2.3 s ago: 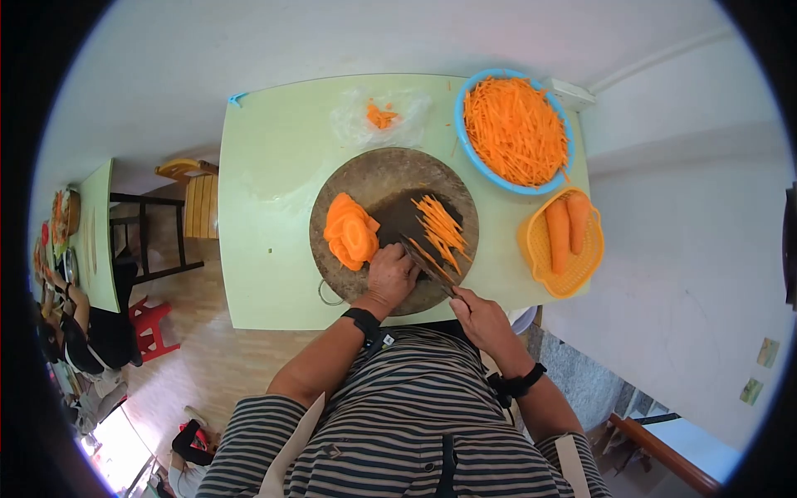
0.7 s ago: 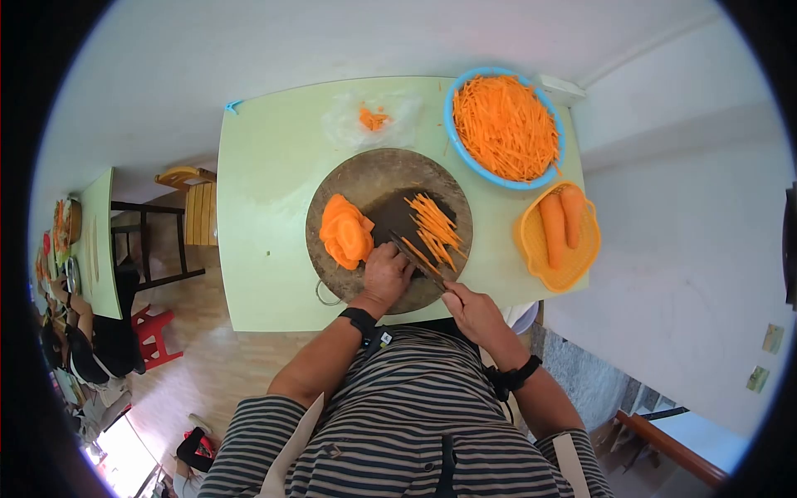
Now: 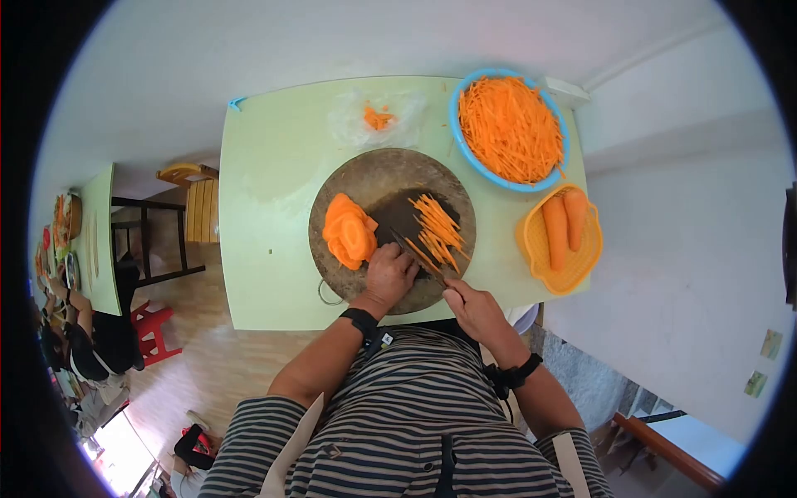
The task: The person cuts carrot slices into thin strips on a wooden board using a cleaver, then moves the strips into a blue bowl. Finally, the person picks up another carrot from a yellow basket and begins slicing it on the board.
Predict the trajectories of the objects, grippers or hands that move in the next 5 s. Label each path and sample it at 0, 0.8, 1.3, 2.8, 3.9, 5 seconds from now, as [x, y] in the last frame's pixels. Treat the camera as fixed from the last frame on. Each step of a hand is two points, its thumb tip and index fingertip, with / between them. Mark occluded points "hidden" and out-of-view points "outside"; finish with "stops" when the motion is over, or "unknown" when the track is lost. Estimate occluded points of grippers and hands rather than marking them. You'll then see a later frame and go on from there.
steel cleaver: [421, 259] [423, 263] [419, 239] [416, 242] [424, 259] [422, 263]
right hand: [446, 292]/[447, 282] [447, 295]/[450, 285] [440, 269]/[440, 262] [439, 276]/[439, 269] [447, 291]/[447, 283] [445, 295]/[445, 286]

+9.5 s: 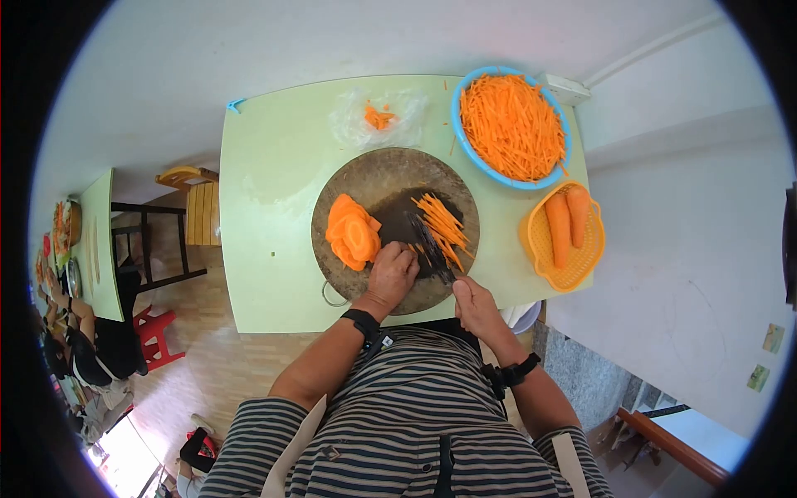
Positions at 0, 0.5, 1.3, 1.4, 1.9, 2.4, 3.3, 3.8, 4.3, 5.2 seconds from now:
steel cleaver: [433, 251] [429, 261] [444, 245] [447, 247] [434, 255] [441, 258] [447, 279] [456, 274] [481, 244] [482, 234]
left hand: [416, 263]/[413, 258] [414, 263]/[412, 258] [413, 258]/[412, 250] [413, 259]/[414, 247] [399, 276]/[399, 268] [462, 302]/[457, 264] [442, 244]/[438, 220] [440, 257]/[440, 237] [417, 254]/[402, 240] [426, 264]/[400, 226]
right hand: [456, 281]/[449, 286] [455, 290]/[451, 294] [463, 277]/[458, 276] [463, 281]/[460, 276] [457, 298]/[470, 287] [463, 301]/[478, 288] [471, 312]/[480, 295] [480, 311]/[489, 294] [497, 288]/[501, 271] [505, 262]/[497, 266]

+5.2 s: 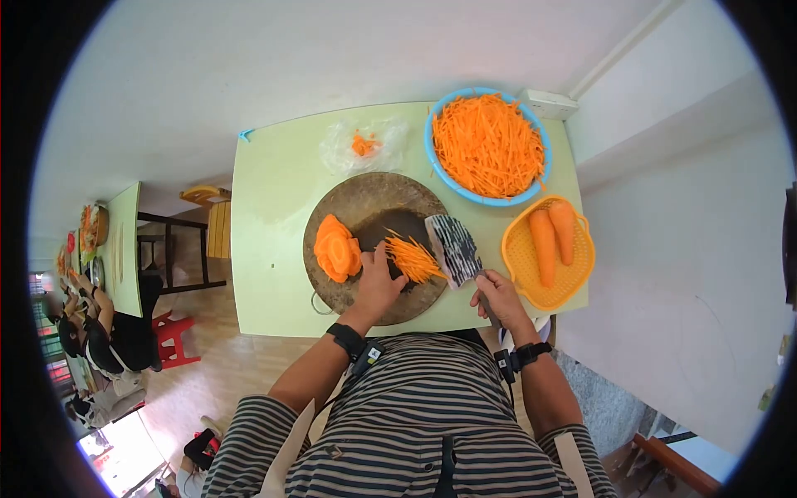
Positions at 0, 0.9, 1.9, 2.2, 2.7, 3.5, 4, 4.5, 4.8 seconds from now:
steel cleaver: [456, 251] [457, 249] [422, 273] [428, 273] [479, 243] [525, 141] [536, 149] [553, 174] [547, 178]
small bunch of carrot strips: [415, 259] [412, 259] [414, 268] [417, 266] [463, 230] hidden hidden hidden hidden
left hand: [403, 279]/[379, 243] [399, 278]/[376, 231] [402, 279]/[395, 241] [406, 276]/[398, 232] [387, 259]/[380, 244] [378, 271]/[372, 261] [388, 268]/[382, 257] [389, 251]/[381, 242] [387, 250]/[384, 244]
right hand: [478, 278]/[472, 282] [475, 276]/[472, 282] [445, 294]/[446, 304] [453, 295]/[450, 305] [499, 276]/[489, 288] [534, 172]/[543, 170] [539, 188]/[545, 181] [551, 219]/[549, 217] [546, 223]/[544, 221]

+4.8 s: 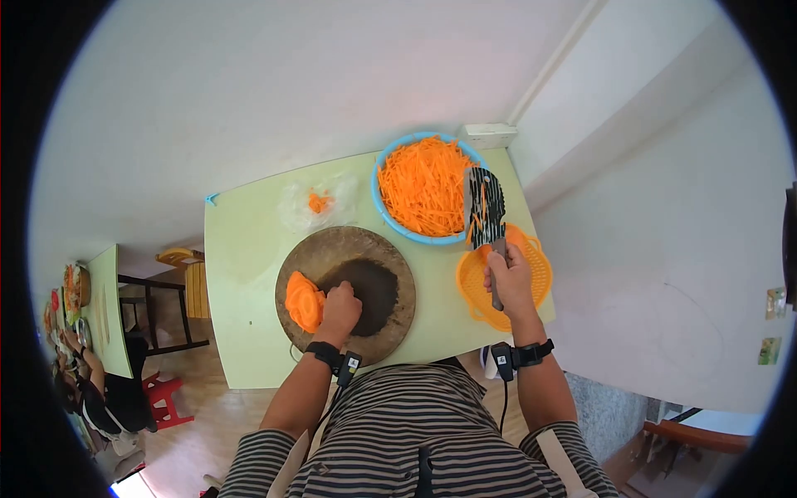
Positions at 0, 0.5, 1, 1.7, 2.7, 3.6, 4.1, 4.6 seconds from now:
steel cleaver: [486, 210] [481, 215] [477, 215] [476, 200] [484, 191] [499, 202] [502, 211] [508, 222]
left hand: [352, 298]/[348, 293] [347, 296]/[343, 296] [351, 307]/[351, 302] [453, 242]/[456, 236] [462, 218]/[465, 191] [449, 202]/[455, 178] [448, 195]/[450, 173] [445, 192]/[449, 172]
right hand: [491, 252]/[489, 251] [488, 255]/[488, 256] [487, 253]/[484, 253] [481, 237]/[479, 238] [487, 228]/[486, 227] [502, 239]/[500, 238] [505, 248]/[502, 247] [512, 260]/[508, 259]

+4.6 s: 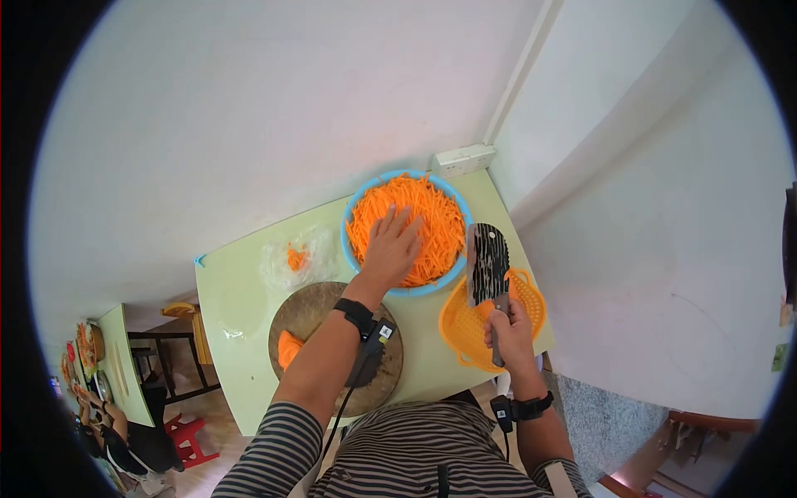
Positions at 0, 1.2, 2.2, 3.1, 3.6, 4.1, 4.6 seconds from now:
steel cleaver: [488, 266] [463, 306] [394, 359] [379, 371] [388, 359] [397, 356] [392, 352]
oval carrot slice: hidden hidden [286, 372] [272, 376] [324, 380] [352, 364] [361, 357]
left hand: [417, 241]/[419, 218] [301, 345]/[303, 341] [301, 372]/[296, 373] [276, 377]/[281, 374] [324, 380]/[323, 377] [352, 364]/[352, 362] [364, 362]/[367, 364]
right hand: [494, 309]/[492, 307] [478, 350]/[474, 344] [415, 394]/[420, 383] [402, 403]/[406, 392] [412, 390]/[417, 378] [425, 385]/[426, 375] [421, 381]/[422, 369]

